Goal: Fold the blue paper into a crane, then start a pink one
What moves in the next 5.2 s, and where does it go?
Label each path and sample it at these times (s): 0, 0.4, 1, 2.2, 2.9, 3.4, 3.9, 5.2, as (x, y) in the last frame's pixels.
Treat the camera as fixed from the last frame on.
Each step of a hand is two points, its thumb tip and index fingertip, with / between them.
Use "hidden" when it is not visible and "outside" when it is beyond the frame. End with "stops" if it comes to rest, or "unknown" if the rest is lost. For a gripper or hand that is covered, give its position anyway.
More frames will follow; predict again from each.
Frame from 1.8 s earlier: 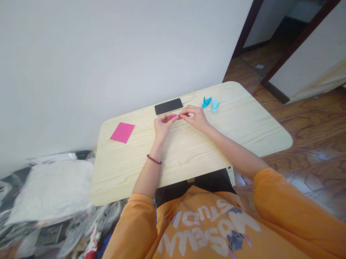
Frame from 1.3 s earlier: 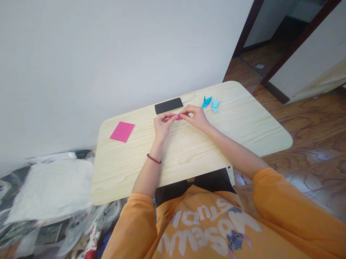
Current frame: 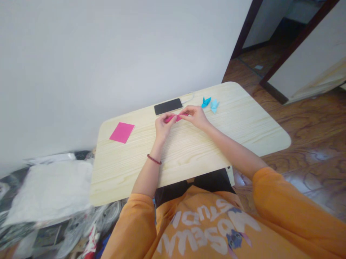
partly folded pink origami paper: (175, 118) (176, 118) (176, 118) (163, 112) (162, 112) (162, 112) (160, 112) (174, 120)
left hand: (177, 116)/(176, 116) (178, 115)/(176, 116) (178, 117)/(176, 118) (160, 112)/(159, 114) (159, 112)/(158, 114) (159, 112)/(158, 114) (157, 112)/(156, 114) (175, 117)/(173, 118)
right hand: (178, 116)/(180, 115) (178, 116)/(183, 113) (179, 116)/(183, 114) (175, 112)/(171, 107) (178, 103)/(181, 91) (175, 105)/(183, 91) (174, 103)/(181, 90) (174, 116)/(176, 117)

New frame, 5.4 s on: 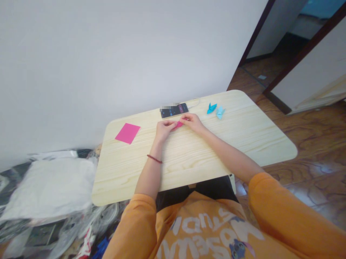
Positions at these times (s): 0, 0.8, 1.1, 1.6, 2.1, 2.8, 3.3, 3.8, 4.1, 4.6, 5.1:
right hand: (179, 120)/(181, 122) (179, 119)/(182, 120) (180, 120)/(181, 118) (182, 119)/(184, 111) (181, 118)/(183, 116) (183, 118)/(184, 117) (182, 118)/(184, 118) (183, 119)/(184, 119) (184, 120)/(185, 120) (185, 120)/(184, 122) (184, 120)/(182, 123)

